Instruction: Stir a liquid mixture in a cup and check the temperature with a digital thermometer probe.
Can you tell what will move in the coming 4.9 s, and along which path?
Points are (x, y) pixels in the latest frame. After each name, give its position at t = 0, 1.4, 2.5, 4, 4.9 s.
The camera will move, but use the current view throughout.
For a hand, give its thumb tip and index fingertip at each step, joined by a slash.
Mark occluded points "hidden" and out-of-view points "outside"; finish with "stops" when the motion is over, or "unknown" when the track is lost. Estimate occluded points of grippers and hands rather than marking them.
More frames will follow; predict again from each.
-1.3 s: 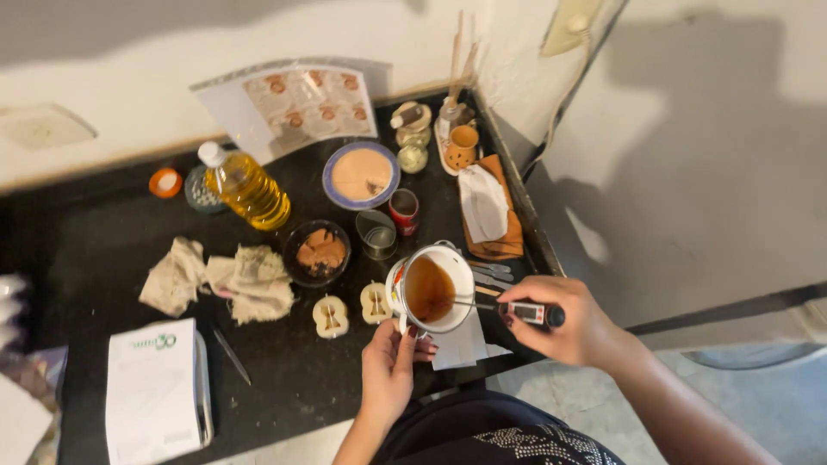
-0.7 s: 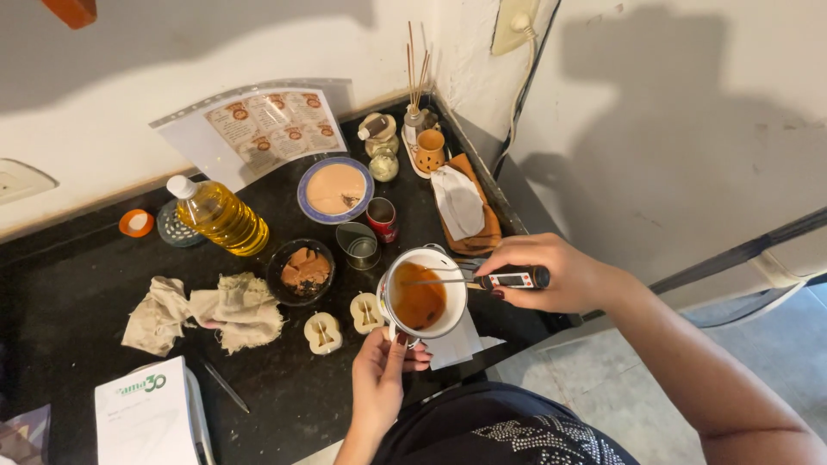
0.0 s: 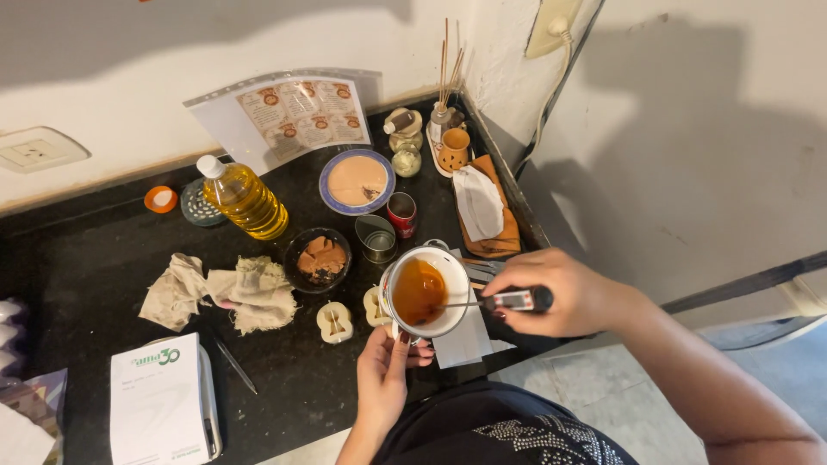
white enamel cup: (425, 292) (442, 293) stops
digital probe thermometer: (509, 300) (485, 338) (494, 322) (487, 318) (480, 310)
left hand: (405, 336)/(415, 333) (417, 334)/(431, 336) (412, 330)/(426, 330) (417, 332)/(431, 335) (416, 336)/(430, 338)
right hand: (507, 311)/(489, 290) (478, 338)/(473, 320) (486, 335)/(479, 315) (473, 327)/(473, 311) (474, 329)/(472, 314)

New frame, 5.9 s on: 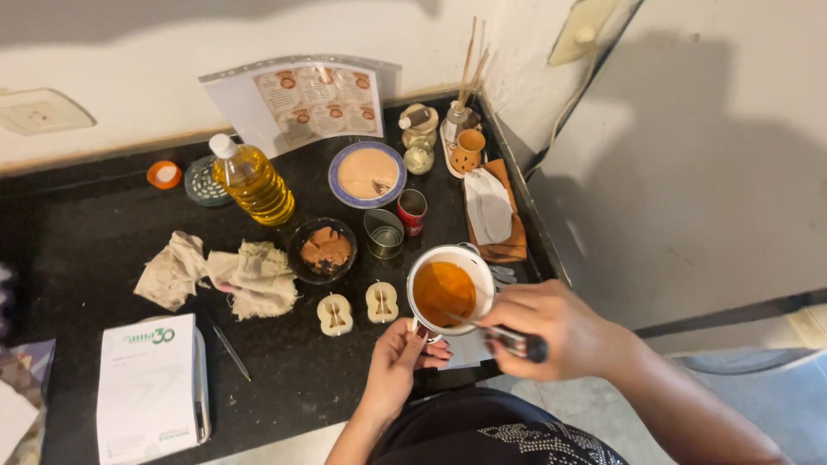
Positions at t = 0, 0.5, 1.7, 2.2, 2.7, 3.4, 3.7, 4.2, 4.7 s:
white enamel cup: (450, 288) (451, 289) (444, 287) (447, 286) (443, 284) (443, 286) (432, 283) (427, 281) (425, 281)
digital probe thermometer: (507, 338) (518, 336) (542, 308) (510, 312) (480, 316) (495, 305) (531, 284) (521, 302) (522, 298)
left hand: (418, 328)/(433, 331) (420, 328)/(431, 332) (419, 329)/(427, 328) (417, 326)/(430, 328) (417, 327)/(431, 331) (414, 327)/(428, 328) (409, 327)/(419, 324) stops
right hand: (504, 334)/(494, 320) (509, 332)/(495, 316) (527, 313)/(520, 294) (499, 322)/(492, 299) (474, 324)/(472, 307) (488, 321)/(479, 300) (521, 296)/(511, 270) (508, 313)/(502, 290) (510, 310)/(502, 285)

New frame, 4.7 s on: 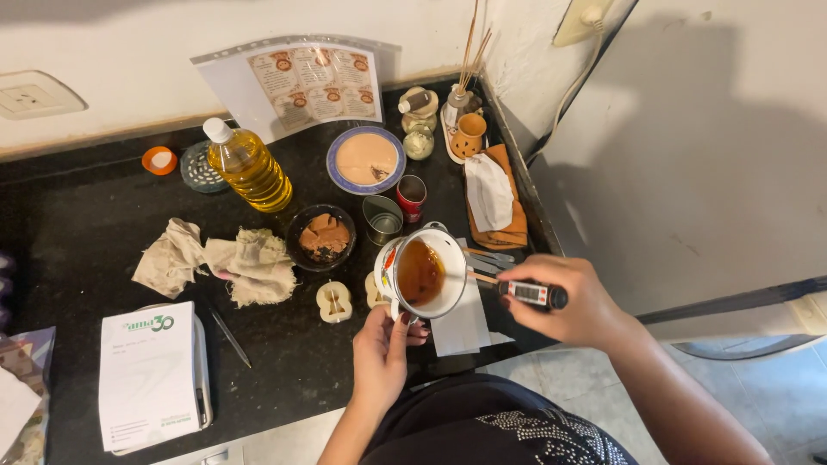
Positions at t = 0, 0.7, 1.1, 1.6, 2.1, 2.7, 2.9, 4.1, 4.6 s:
digital probe thermometer: (522, 291) (484, 304) (495, 274) (500, 275) (496, 285) (534, 314) (532, 296) (506, 308) (501, 313)
right hand: (510, 303)/(502, 277) (481, 312)/(470, 289) (487, 304)/(477, 288) (492, 298)/(481, 280) (492, 304)/(483, 284) (527, 325)/(510, 298) (520, 311)/(510, 286) (498, 323)/(489, 296) (497, 327)/(486, 300)

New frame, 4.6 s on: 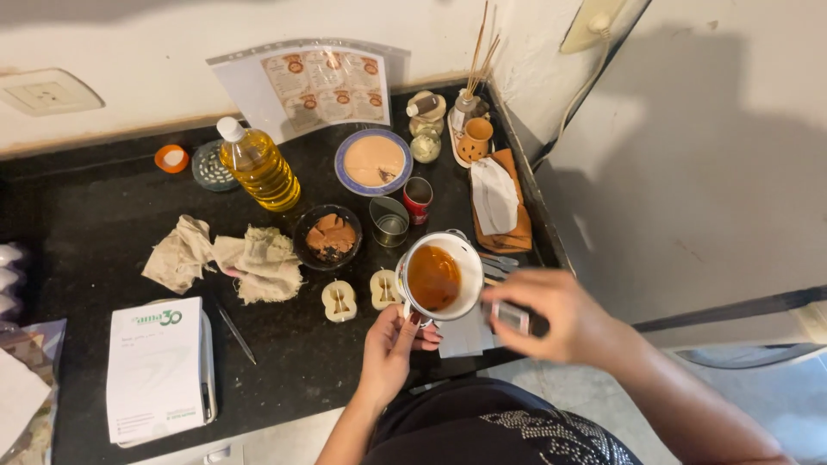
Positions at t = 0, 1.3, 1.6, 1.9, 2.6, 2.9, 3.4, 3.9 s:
digital probe thermometer: (508, 314) (519, 306) (514, 326) (523, 312) (517, 321) (525, 305) (523, 315) (531, 299)
right hand: (503, 328)/(493, 301) (507, 329)/(497, 304) (507, 331)/(499, 306) (505, 329)/(498, 304) (509, 327)/(500, 301) (510, 321)/(501, 296) (514, 318)/(507, 295) (517, 315)/(508, 292)

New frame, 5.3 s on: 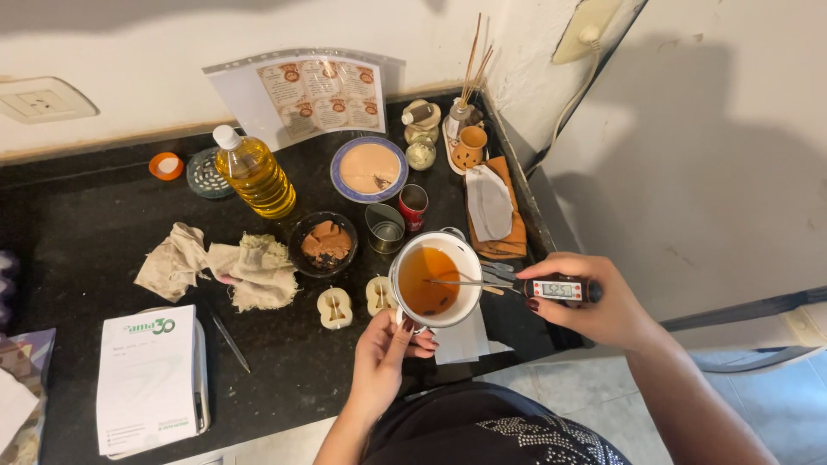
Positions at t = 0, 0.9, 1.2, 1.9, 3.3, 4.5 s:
digital probe thermometer: (544, 288) (532, 307) (533, 315) (533, 309) (542, 296) (535, 324)
right hand: (537, 304)/(523, 281) (518, 326)/(508, 301) (521, 321)/(510, 294) (524, 315)/(515, 290) (527, 310)/(520, 284) (518, 328)/(507, 300)

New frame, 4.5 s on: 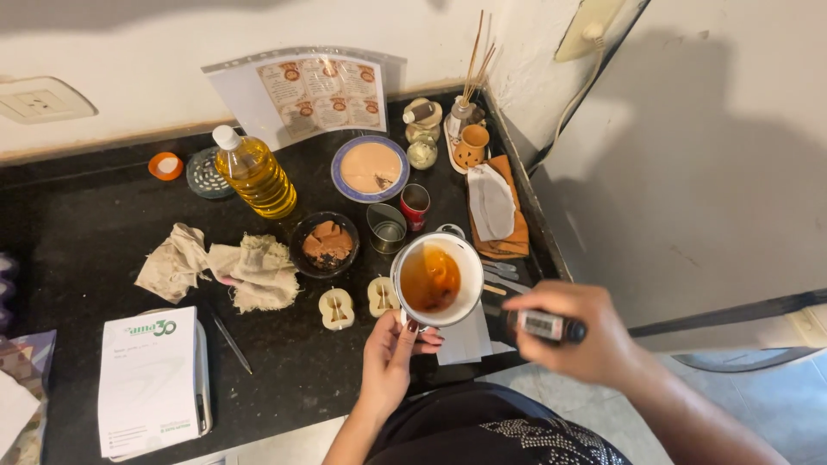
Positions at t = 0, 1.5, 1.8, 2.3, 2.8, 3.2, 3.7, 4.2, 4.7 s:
digital probe thermometer: (538, 323) (515, 279) (499, 287) (503, 283) (559, 293) (527, 301) (492, 339) (475, 327) (492, 300)
right hand: (521, 326)/(510, 298) (495, 303)/(488, 282) (486, 303)/(484, 284) (492, 299)/(491, 281) (549, 306)/(535, 280) (510, 310)/(506, 286) (481, 339)/(482, 321) (469, 330)/(471, 312) (485, 324)/(488, 307)

